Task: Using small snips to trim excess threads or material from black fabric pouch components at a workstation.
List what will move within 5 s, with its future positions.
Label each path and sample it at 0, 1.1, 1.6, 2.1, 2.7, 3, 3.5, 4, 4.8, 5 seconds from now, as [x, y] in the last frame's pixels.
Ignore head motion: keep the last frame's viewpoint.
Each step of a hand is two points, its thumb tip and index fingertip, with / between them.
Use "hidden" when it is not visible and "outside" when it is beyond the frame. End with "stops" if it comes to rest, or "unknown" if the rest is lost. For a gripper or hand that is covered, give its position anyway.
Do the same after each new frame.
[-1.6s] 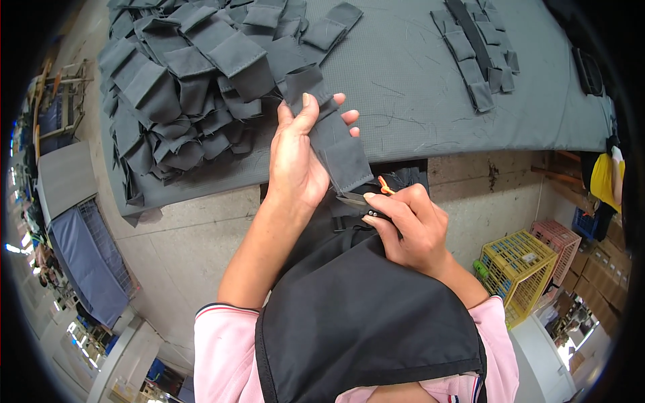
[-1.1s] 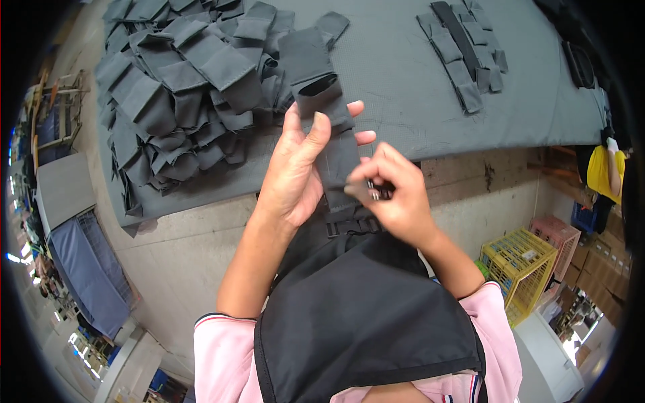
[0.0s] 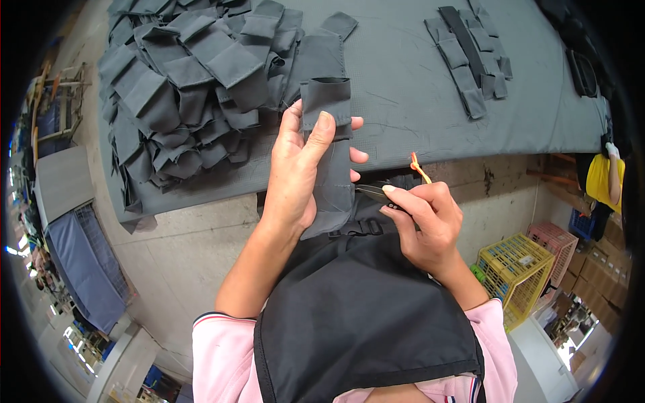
small black thread snips with orange cord: [385, 197] [379, 207] [372, 207] [372, 213] [381, 215] [359, 214] [393, 184] [407, 125] [393, 194] [392, 194]
gray fabric strip with loops: [329, 146] hidden [338, 156] [338, 157] [341, 160] [340, 163] [340, 165] [355, 180] [339, 189] [340, 192]
right hand: [385, 210]/[387, 188] [383, 220]/[384, 198] [383, 220]/[379, 202] [381, 225]/[381, 204] [385, 225]/[390, 206] [364, 222]/[369, 208] [382, 195]/[389, 161] [391, 123]/[387, 134] [388, 202]/[395, 180] [390, 201]/[396, 180]

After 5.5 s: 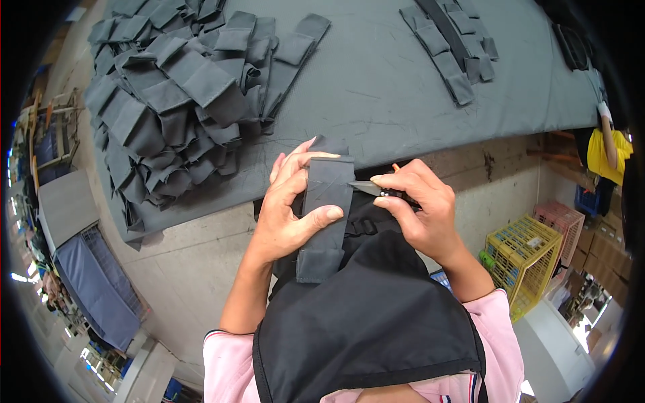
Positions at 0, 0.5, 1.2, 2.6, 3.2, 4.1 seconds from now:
small black thread snips with orange cord: [381, 190] [359, 194] [360, 194] [425, 107] [392, 99] [396, 135]
gray fabric strip with loops: [329, 196] [332, 200] [336, 204] [378, 128] [359, 133] [337, 150]
right hand: [381, 198]/[382, 180] [361, 203]/[363, 183] [365, 201]/[364, 183] [402, 113]/[401, 93] [373, 107]/[369, 91] [376, 133]/[365, 130]

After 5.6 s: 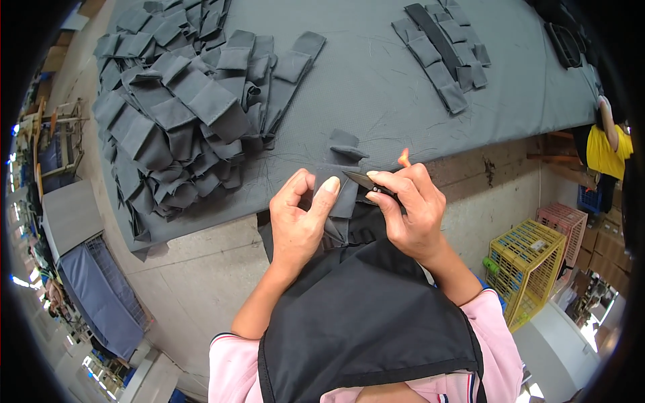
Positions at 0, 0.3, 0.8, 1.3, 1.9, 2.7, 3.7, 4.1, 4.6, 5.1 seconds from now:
small black thread snips with orange cord: [372, 185] [376, 185] [359, 185] [373, 159] [386, 203] [375, 211] [370, 217] [367, 218] [382, 219] [370, 224]
gray fabric strip with loops: [342, 186] [344, 188] [329, 172] [352, 192] [340, 191] [340, 203] [347, 199] [345, 198] [349, 204] [351, 203]
left hand: [334, 181]/[310, 202] [336, 184]/[312, 202] [342, 187]/[322, 198] [332, 177]/[331, 199] [328, 164]/[322, 188] [336, 178]/[344, 179] [342, 173]/[337, 192] [337, 172]/[326, 197] [342, 178]/[341, 193] [343, 179]/[341, 192]
right hand: [371, 193]/[377, 174] [374, 192]/[379, 173] [364, 193]/[367, 172] [347, 162]/[358, 164] [381, 209]/[384, 187] [385, 217]/[373, 199] [378, 227]/[376, 207] [373, 226]/[373, 209] [371, 231]/[374, 208] [371, 230]/[377, 215]

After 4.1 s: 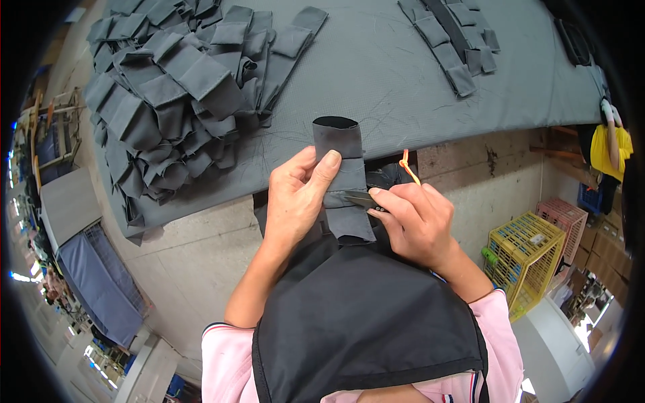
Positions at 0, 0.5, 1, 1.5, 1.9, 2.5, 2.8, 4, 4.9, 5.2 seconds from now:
small black thread snips with orange cord: [369, 200] [385, 202] [371, 207] [421, 176] [469, 107] [435, 53] [419, 90] [394, 124] [364, 157] [362, 160]
gray fabric strip with loops: [345, 179] [349, 185] [351, 184] [339, 189] [115, 160] [109, 131] stops
gray fabric strip with loops: [439, 45] [439, 45] [439, 45] [439, 45] [439, 45] [415, 27] [403, 55] [360, 151] [337, 171] [334, 181]
left hand: [337, 151]/[325, 177] [343, 157]/[341, 173] [344, 158]/[341, 172] [313, 155]/[326, 158] [124, 166]/[116, 152] [55, 208]/[46, 169] [373, 136]/[340, 68] [339, 141]/[345, 134] [323, 137]/[339, 152] [321, 141]/[330, 164]
right hand: [375, 209]/[376, 191] [373, 215]/[377, 190] [372, 214]/[379, 198] [403, 192]/[416, 163] [446, 91]/[438, 83] [420, 58]/[441, 44] [393, 82]/[415, 70] [390, 137]/[375, 121] [372, 168]/[371, 148] [378, 168]/[375, 151]

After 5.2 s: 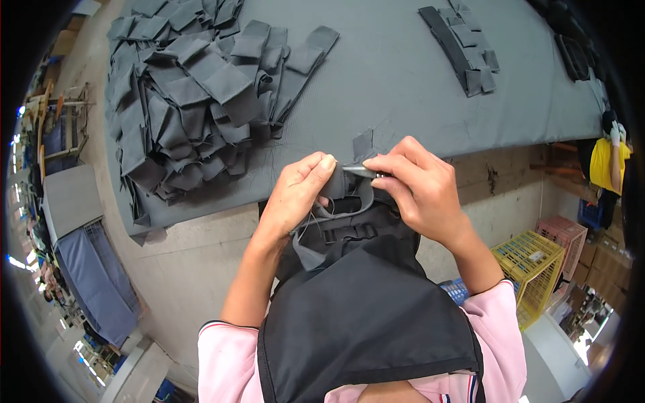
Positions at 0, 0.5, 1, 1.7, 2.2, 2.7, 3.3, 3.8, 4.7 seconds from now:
small black thread snips with orange cord: [367, 172] [359, 180] [360, 184] [366, 187] [360, 186] [356, 199] [345, 210] [345, 215] [349, 217]
gray fabric strip with loops: [340, 191] [335, 193] [338, 194] [338, 197] [336, 198] [327, 213] [322, 220] [325, 223] [324, 225]
left hand: [330, 154]/[337, 177] [329, 158]/[336, 170] [331, 160]/[334, 172] [333, 162]/[335, 173] [330, 164]/[335, 175] [338, 175]/[346, 192] [339, 183]/[349, 199] [343, 188]/[352, 204] [344, 190]/[351, 206]
right hand: [381, 180]/[378, 164] [376, 194]/[371, 173] [379, 197]/[374, 176] [377, 197]/[376, 176] [377, 195]/[373, 180] [378, 197]/[361, 184] [371, 203]/[360, 198] [371, 207]/[354, 200] [371, 213]/[354, 202]

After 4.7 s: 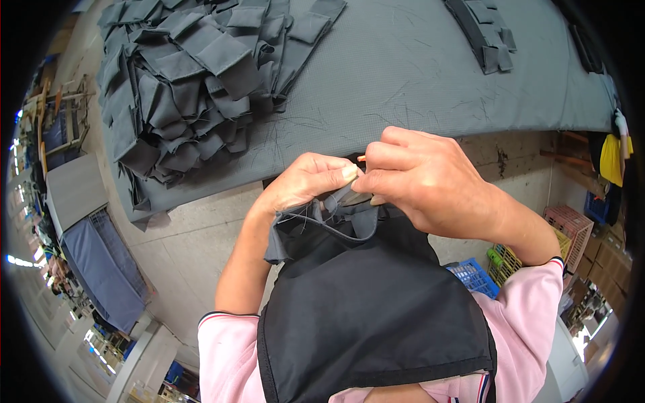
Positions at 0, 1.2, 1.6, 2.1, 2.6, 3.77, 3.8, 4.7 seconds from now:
small black thread snips with orange cord: [361, 197] [428, 174] [366, 216] [444, 189] [416, 191] [400, 156] [396, 161] [395, 143]
gray fabric strip with loops: [333, 206] [350, 191] [327, 212] [351, 186] [346, 175] [348, 133] [348, 133] [333, 127]
left hand: [354, 166]/[362, 184] [348, 151]/[359, 164] [356, 157]/[365, 171] [348, 141]/[360, 153] [343, 138]/[352, 148] [338, 175]/[340, 128] [339, 174]/[339, 127] [342, 142]/[348, 130]
right hand: [384, 193]/[367, 181] [385, 180]/[393, 174] [369, 200]/[356, 197] [394, 191]/[396, 187] [378, 201]/[382, 198] [390, 173]/[384, 147] [393, 176]/[388, 150] [380, 168]/[384, 135]

